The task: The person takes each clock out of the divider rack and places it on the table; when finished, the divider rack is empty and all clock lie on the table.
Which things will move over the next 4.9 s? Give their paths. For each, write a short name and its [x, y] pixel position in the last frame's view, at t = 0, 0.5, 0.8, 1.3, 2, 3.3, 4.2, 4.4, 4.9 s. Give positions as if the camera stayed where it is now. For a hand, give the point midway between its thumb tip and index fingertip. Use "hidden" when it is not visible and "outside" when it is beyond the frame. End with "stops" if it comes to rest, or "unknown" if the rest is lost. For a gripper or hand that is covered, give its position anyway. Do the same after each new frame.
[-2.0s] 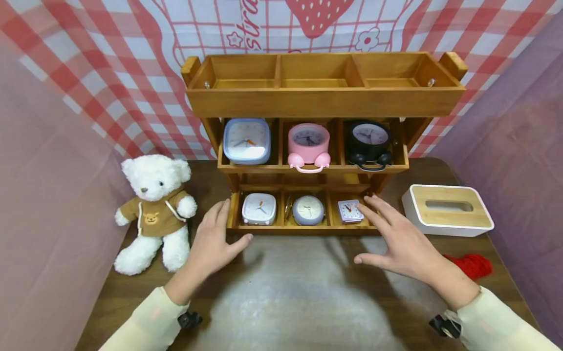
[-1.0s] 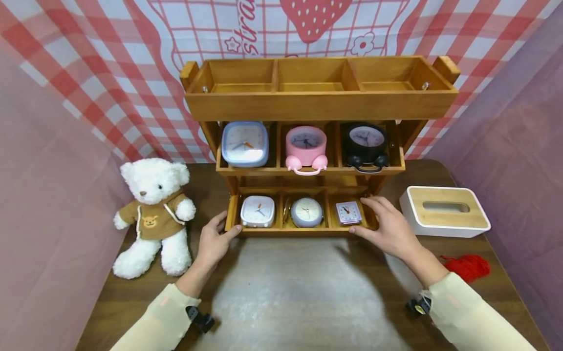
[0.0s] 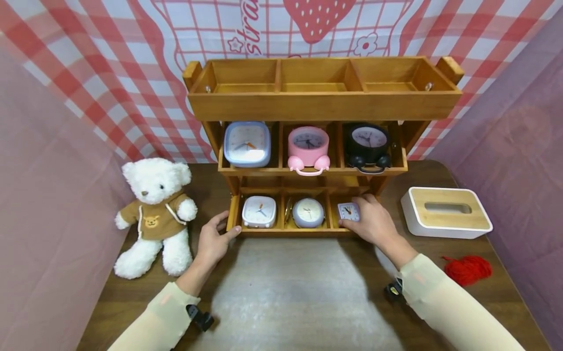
small lavender square clock: [349, 213] [349, 210] [349, 210] [349, 211] [367, 215] [408, 266] [415, 285] [415, 273] [415, 273]
right hand: [346, 211] [345, 210] [346, 208] [345, 212] [364, 210] [402, 258] [399, 261] [398, 255] [370, 231]

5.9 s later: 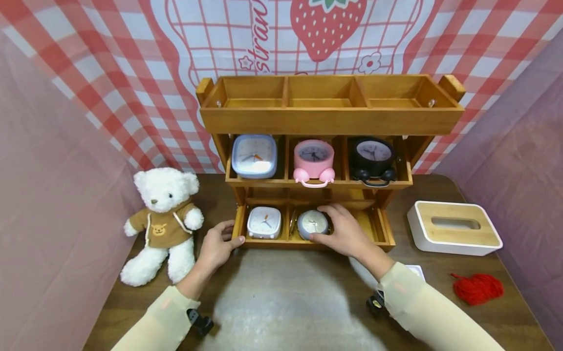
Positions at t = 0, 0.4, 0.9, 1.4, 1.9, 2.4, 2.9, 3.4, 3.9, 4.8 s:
round gray clock with gold ring: [312, 224] [312, 224] [311, 224] [309, 224] [308, 222] [316, 219] [347, 236] [372, 267] [371, 282] [372, 280]
right hand: [313, 222] [308, 221] [305, 222] [304, 221] [302, 221] [309, 217] [338, 233] [361, 263] [360, 276] [360, 276]

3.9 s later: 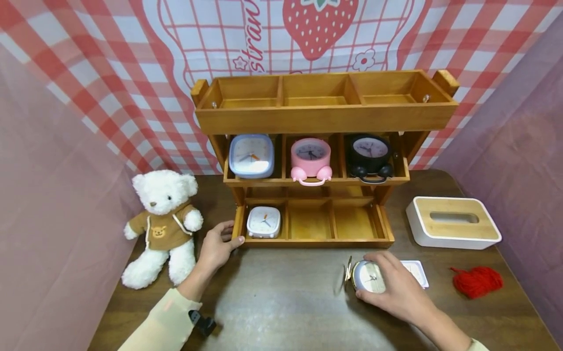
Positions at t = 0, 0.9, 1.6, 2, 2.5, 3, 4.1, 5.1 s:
right hand: [359, 273] [360, 273] [359, 272] [358, 272] [350, 261] [300, 230] [261, 220] [255, 219]

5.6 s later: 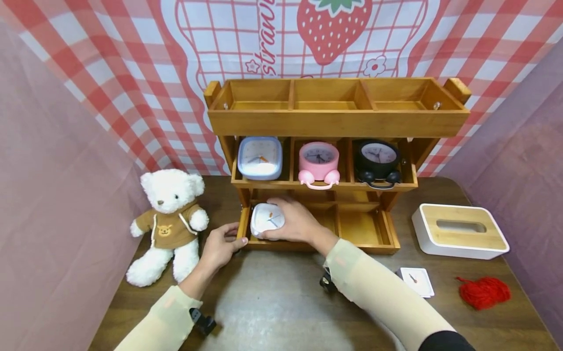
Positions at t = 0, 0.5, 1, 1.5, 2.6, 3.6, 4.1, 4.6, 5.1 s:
white rounded square clock: [267, 220] [287, 232] [313, 265] [313, 281] [311, 278] stops
right hand: [264, 219] [285, 232] [308, 263] [308, 279] [307, 277] [324, 255] [377, 208] [392, 177] [382, 162]

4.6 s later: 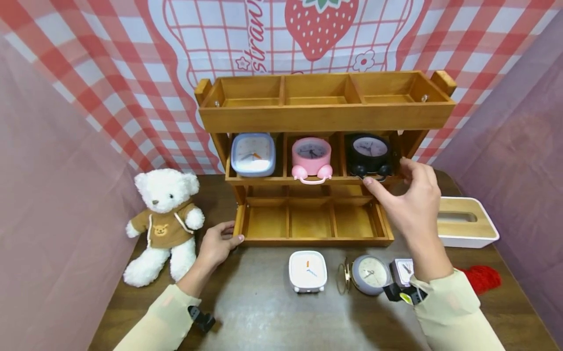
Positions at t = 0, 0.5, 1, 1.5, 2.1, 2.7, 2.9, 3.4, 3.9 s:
black twin-bell alarm clock: [369, 155] [369, 155] [369, 154] [368, 152] [375, 152] [402, 171] [414, 188] [425, 247] [430, 296]
right hand: [383, 170] [373, 156] [371, 153] [368, 150] [375, 149] [403, 172] [413, 189] [423, 248] [430, 296]

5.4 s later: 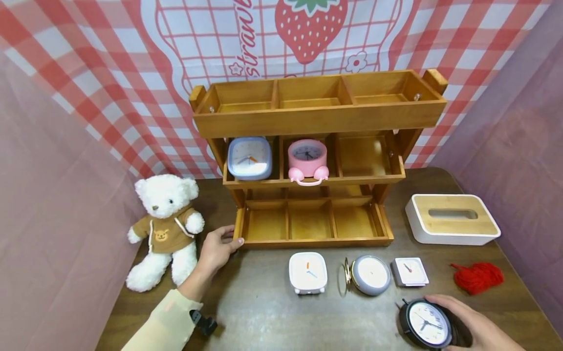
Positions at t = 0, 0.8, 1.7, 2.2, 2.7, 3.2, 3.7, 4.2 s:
right hand: [430, 322] [413, 274] [329, 187] [315, 166] [309, 160] [305, 157] [303, 156] [308, 155]

